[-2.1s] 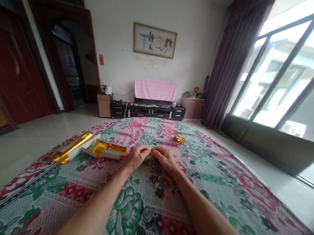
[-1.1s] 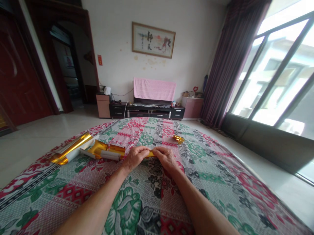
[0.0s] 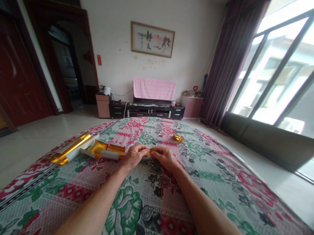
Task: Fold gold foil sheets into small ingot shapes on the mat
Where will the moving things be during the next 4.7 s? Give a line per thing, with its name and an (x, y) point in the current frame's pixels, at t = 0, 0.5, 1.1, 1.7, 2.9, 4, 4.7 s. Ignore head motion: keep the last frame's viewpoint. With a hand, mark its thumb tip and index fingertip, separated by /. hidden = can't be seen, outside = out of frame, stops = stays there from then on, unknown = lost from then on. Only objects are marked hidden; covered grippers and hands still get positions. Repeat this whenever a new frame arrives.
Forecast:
left hand: (149, 150)/(149, 152) (148, 150)/(149, 152) (151, 155)/(150, 152) (150, 155)/(150, 152) (150, 155)/(151, 150) (150, 153)/(149, 147) (150, 156)/(152, 150)

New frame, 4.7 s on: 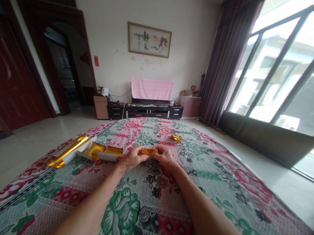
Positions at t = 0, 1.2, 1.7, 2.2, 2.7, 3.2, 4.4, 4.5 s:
left hand: (148, 157)/(150, 151) (148, 156)/(147, 156) (148, 155)/(149, 156) (148, 154)/(147, 157) (147, 153)/(148, 157) (146, 148)/(147, 152) stops

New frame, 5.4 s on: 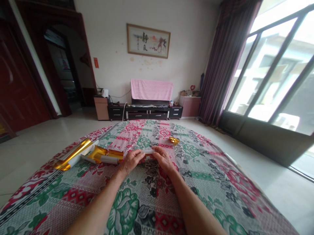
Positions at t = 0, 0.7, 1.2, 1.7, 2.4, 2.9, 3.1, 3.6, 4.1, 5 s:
left hand: (144, 153)/(147, 156) (145, 154)/(145, 146) (144, 154)/(146, 151) (144, 152)/(146, 151) (144, 153)/(145, 150) (144, 154)/(144, 148) (144, 154)/(144, 150) (145, 155)/(147, 154) (146, 155)/(148, 154) (142, 152)/(144, 150)
right hand: (154, 152)/(152, 148) (153, 152)/(153, 147) (152, 151)/(152, 148) (153, 150)/(150, 152) (152, 151)/(151, 152) (152, 151)/(152, 151) (152, 151)/(152, 152) (154, 150)/(153, 148) (153, 149)/(154, 146) (151, 156)/(149, 155)

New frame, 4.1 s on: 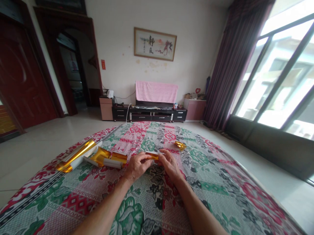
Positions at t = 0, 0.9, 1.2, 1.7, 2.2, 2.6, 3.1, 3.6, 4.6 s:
left hand: (151, 160)/(153, 159) (147, 156)/(149, 155) (149, 160)/(151, 156) (149, 159)/(150, 162) (148, 159)/(148, 161) (148, 159)/(148, 159) (148, 159)/(148, 153) stops
right hand: (160, 154)/(159, 151) (156, 162)/(155, 161) (158, 158)/(156, 162) (156, 160)/(154, 160) (155, 160)/(154, 158) (155, 160)/(155, 156) (155, 161)/(155, 153) (156, 160)/(156, 153) (155, 160)/(153, 155)

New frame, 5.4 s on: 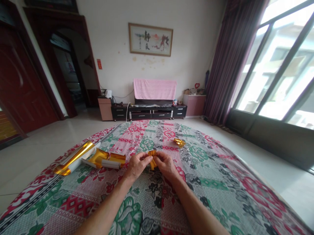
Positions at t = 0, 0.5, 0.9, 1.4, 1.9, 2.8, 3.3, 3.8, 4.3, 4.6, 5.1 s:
left hand: (151, 157)/(151, 156) (150, 155)/(151, 155) (150, 156)/(150, 158) (150, 157)/(150, 159) (150, 158)/(150, 160) (153, 161)/(152, 162) (151, 164)/(152, 158) (151, 164)/(152, 158) (152, 163)/(152, 159) (153, 162)/(152, 157) (153, 162)/(156, 159)

